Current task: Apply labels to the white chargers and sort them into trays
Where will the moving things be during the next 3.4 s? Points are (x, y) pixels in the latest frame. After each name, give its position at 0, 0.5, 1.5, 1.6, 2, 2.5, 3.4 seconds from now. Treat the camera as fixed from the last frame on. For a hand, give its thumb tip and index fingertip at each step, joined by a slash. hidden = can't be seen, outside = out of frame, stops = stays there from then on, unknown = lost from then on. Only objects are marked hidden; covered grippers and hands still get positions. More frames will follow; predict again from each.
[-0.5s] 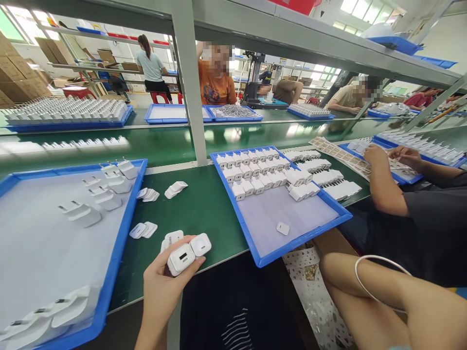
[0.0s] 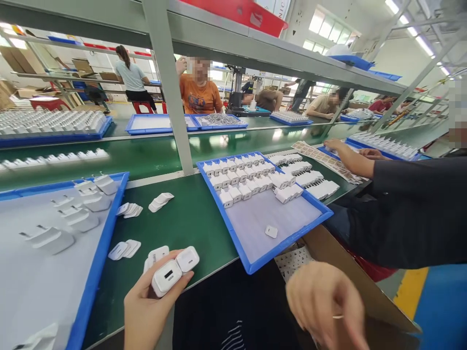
short row of white chargers: hidden (290, 192) (258, 184) (256, 184) (254, 185) (258, 189) (256, 193)

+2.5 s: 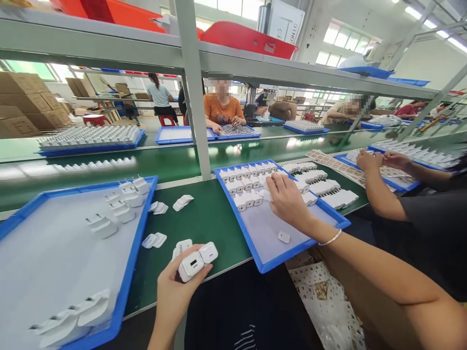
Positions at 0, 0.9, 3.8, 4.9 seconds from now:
bunch of white chargers: (198, 261) (198, 261) (206, 269) (199, 258)
short row of white chargers: (270, 193) (268, 197) hidden (282, 205)
left hand: (211, 263)/(201, 250) (210, 264)/(202, 250) (221, 278)/(212, 260) (214, 263)/(202, 247)

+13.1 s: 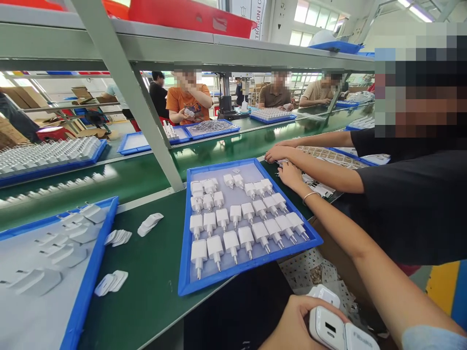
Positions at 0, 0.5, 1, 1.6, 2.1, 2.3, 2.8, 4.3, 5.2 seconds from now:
bunch of white chargers: hidden (176, 314) (206, 307) outside outside outside outside outside outside
blue tray of plug-out chargers: (241, 220) (243, 211) (245, 204) (253, 213) stops
right hand: (276, 171)/(279, 165) (297, 221)/(296, 212) (298, 209)/(297, 201) outside/(240, 303) outside/(192, 319) (196, 340)/(193, 301) outside/(183, 319) outside outside

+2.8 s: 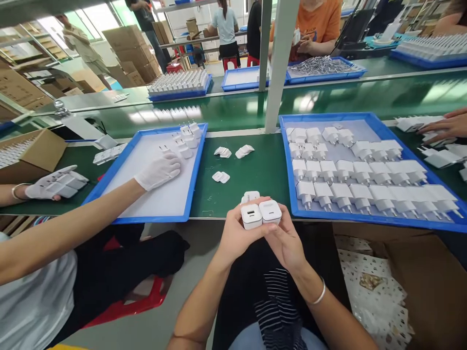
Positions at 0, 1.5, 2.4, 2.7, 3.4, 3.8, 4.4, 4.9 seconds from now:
bunch of white chargers: (260, 214) (251, 227) (253, 229) (254, 228) (251, 227) (249, 221) (227, 217) (194, 201)
white printed label plate: hidden (256, 234) (256, 234) (255, 232) (248, 233) (245, 226) hidden hidden
left hand: (277, 226)/(269, 201) (267, 230)/(268, 212) (264, 232)/(270, 214) (267, 230)/(269, 214) (272, 235)/(269, 214) (270, 233)/(263, 211) (228, 217)/(241, 200) unknown
right hand: (267, 222)/(268, 208) (260, 233)/(267, 236) (254, 230)/(274, 229) (255, 228)/(274, 230) (258, 228)/(275, 222) (253, 230)/(267, 214) (261, 229)/(266, 204) (276, 236)/(272, 222)

